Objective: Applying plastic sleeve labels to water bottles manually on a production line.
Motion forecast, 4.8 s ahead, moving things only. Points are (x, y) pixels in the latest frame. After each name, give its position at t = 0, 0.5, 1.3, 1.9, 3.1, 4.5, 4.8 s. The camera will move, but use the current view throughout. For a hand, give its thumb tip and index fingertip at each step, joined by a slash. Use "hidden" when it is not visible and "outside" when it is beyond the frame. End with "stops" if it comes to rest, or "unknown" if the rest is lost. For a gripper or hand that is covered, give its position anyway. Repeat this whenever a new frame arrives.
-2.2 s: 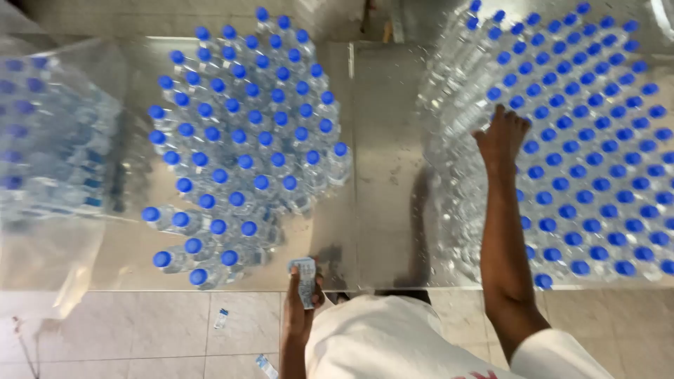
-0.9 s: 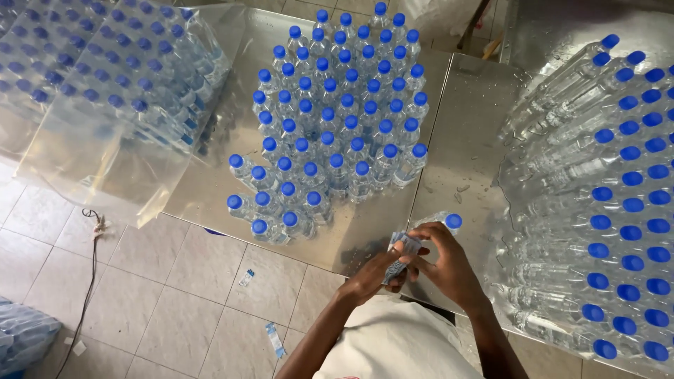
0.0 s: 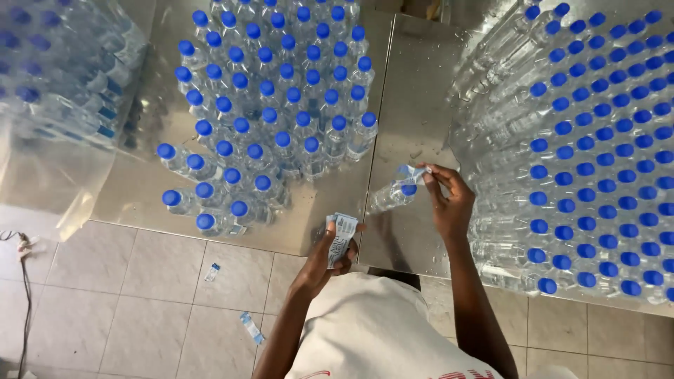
stack of sleeve labels: (340, 239) (342, 233) (342, 237) (265, 239) (305, 250) (262, 273) (281, 258)
blue-capped water bottle: (392, 196) (392, 196) (394, 197) (390, 198) (394, 194) (294, 179) (294, 179)
plastic sleeve label: (412, 174) (409, 190) (400, 193) (385, 200) (388, 198) hidden hidden
left hand: (327, 221)/(361, 228) (329, 216)/(361, 223) (328, 222)/(361, 226) (232, 229)/(286, 228) (283, 241)/(319, 224) (244, 268)/(271, 249) (264, 248)/(293, 236)
right hand: (426, 175)/(428, 167) (428, 177)/(432, 165) (404, 208)/(423, 187) (388, 213)/(406, 184) (379, 210)/(393, 191) (307, 211)/(307, 186) (463, 139)/(470, 120)

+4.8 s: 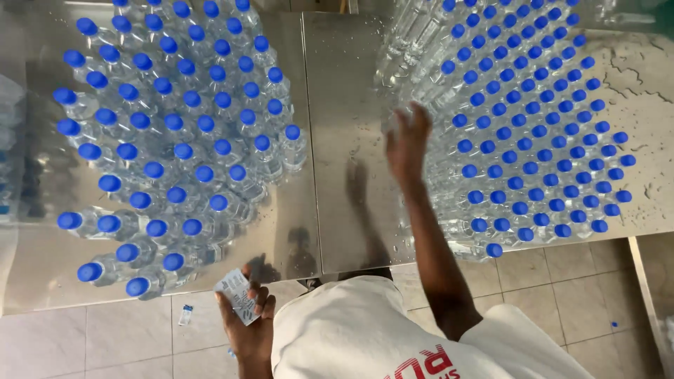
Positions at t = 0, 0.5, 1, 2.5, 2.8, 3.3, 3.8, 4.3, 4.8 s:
stack of sleeve labels: (239, 296) (256, 287) (303, 255) (304, 264) (299, 266) (282, 267) (278, 266) (276, 264) (277, 261)
blue-capped water bottle: hidden (401, 110) (334, 204) (343, 199) stops
plastic sleeve label: hidden hidden hidden (358, 191) (357, 197) (347, 197) (347, 192) (340, 200) (340, 200)
left hand: (218, 291)/(247, 269) (234, 283)/(266, 257) (288, 240)/(325, 232) (291, 250)/(327, 243) (286, 253)/(321, 244) (269, 255)/(304, 244) (263, 255)/(298, 244) (262, 253)/(296, 243) (263, 248)/(297, 239)
right hand: (395, 129)/(396, 110) (404, 103)/(416, 70) (340, 212)/(331, 176) (371, 185)/(374, 170) (370, 186)/(369, 175) (365, 195)/(367, 177) (349, 211)/(364, 178) (337, 214)/(345, 195) (336, 216)/(345, 199)

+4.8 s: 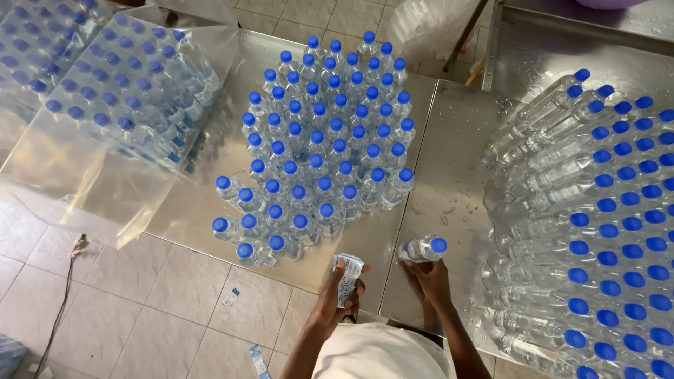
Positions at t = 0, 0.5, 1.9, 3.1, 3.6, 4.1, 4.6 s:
stack of sleeve labels: (347, 279) (345, 279) (339, 285) (322, 288) (327, 287) (342, 288) (377, 287)
blue-capped water bottle: (421, 249) (421, 250) (423, 248) (378, 213) (371, 211) stops
blue-capped water bottle: hidden hidden hidden hidden (550, 226) (473, 228) (413, 251)
plastic sleeve label: (415, 251) (415, 251) (416, 250) (371, 217) stops
left hand: (341, 262)/(369, 268) (338, 263)/(365, 268) (332, 270)/(359, 271) (314, 273)/(343, 271) (320, 272)/(348, 276) (337, 270)/(367, 279) (377, 268)/(401, 285)
right hand: (407, 263)/(420, 251) (403, 264)/(418, 253) (404, 264)/(425, 243) (373, 217)/(380, 197) (561, 215)/(590, 216) (470, 231)/(483, 221) (416, 260)/(425, 250)

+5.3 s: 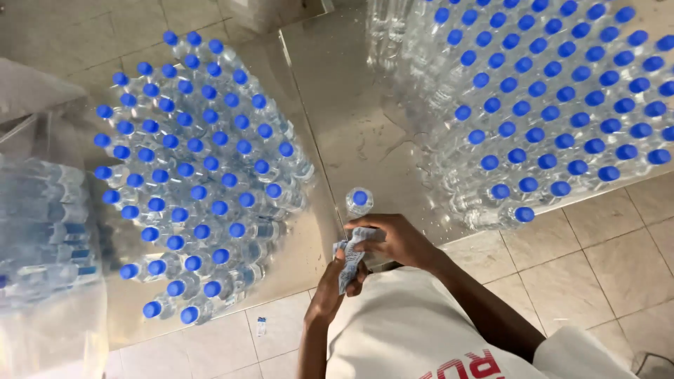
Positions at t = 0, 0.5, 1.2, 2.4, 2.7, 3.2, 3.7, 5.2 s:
stack of sleeve labels: (349, 265) (321, 268) (311, 272) (318, 277) (309, 277) (309, 278) (305, 292) hidden
blue-capped water bottle: (359, 202) (359, 202) (359, 202) (362, 203) (367, 199) (368, 200) (361, 202) (285, 223)
plastic sleeve label: (361, 237) (361, 191) (361, 207) (363, 201) (364, 201) (362, 205) (358, 207) (294, 225)
left hand: (340, 250)/(362, 261) (309, 257)/(340, 247) (297, 264)/(329, 252) (304, 268)/(332, 259) (295, 269)/(323, 257) (293, 270)/(322, 259) (289, 285)/(318, 273) unknown
right hand: (354, 250)/(345, 228) (367, 187)/(369, 169) (373, 206)/(368, 197) (373, 214)/(372, 183) (373, 214)/(374, 193) (371, 217)/(374, 198) (367, 218)/(365, 181) unknown

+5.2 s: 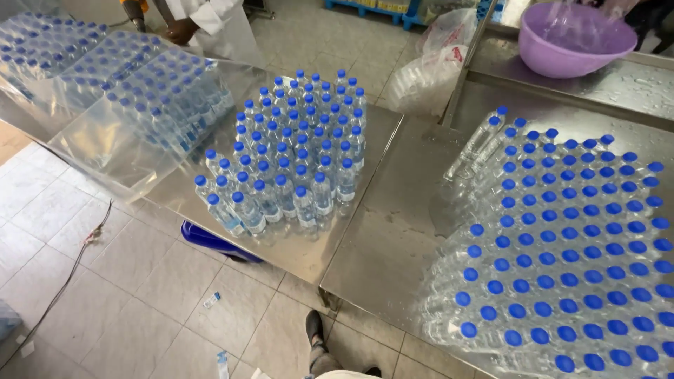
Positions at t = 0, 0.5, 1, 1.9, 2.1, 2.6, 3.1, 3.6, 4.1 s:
stack of sleeve labels: hidden hidden outside (314, 270) (325, 272) (355, 269) (362, 282) (364, 282) (349, 275)
blue-capped water bottle: hidden hidden (453, 340) (456, 314) (454, 315) (394, 264) (382, 249) stops
plastic sleeve label: hidden hidden hidden hidden hidden hidden (374, 267) (390, 272) (394, 246)

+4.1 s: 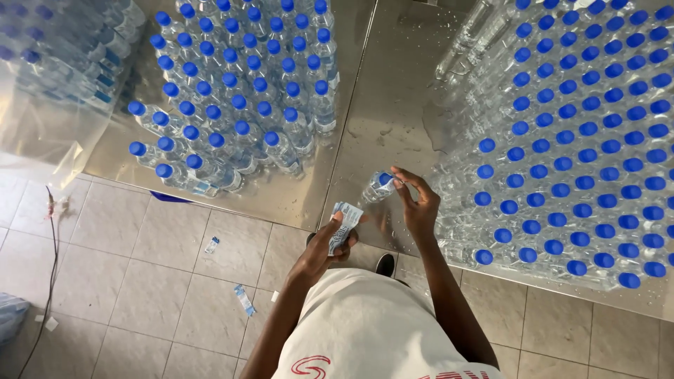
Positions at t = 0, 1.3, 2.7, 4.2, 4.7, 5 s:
stack of sleeve labels: (343, 226) (321, 216) (243, 223) (351, 246) (347, 246) (332, 226)
blue-capped water bottle: (377, 188) (378, 187) (244, 164) (253, 166) stops
plastic sleeve label: (386, 181) (374, 191) hidden (262, 174) stops
plastic sleeve label: hidden hidden hidden hidden (359, 231) (351, 220)
left hand: (339, 208)/(360, 232) (313, 203)/(340, 211) (235, 211)/(261, 216) (348, 229)/(369, 246) (356, 225)/(365, 248) (336, 212)/(349, 235)
right hand: (395, 181)/(396, 172) (366, 205)/(392, 169) (245, 177)/(245, 154) (365, 238)/(368, 210) (360, 241)/(364, 217) (365, 220)/(370, 202)

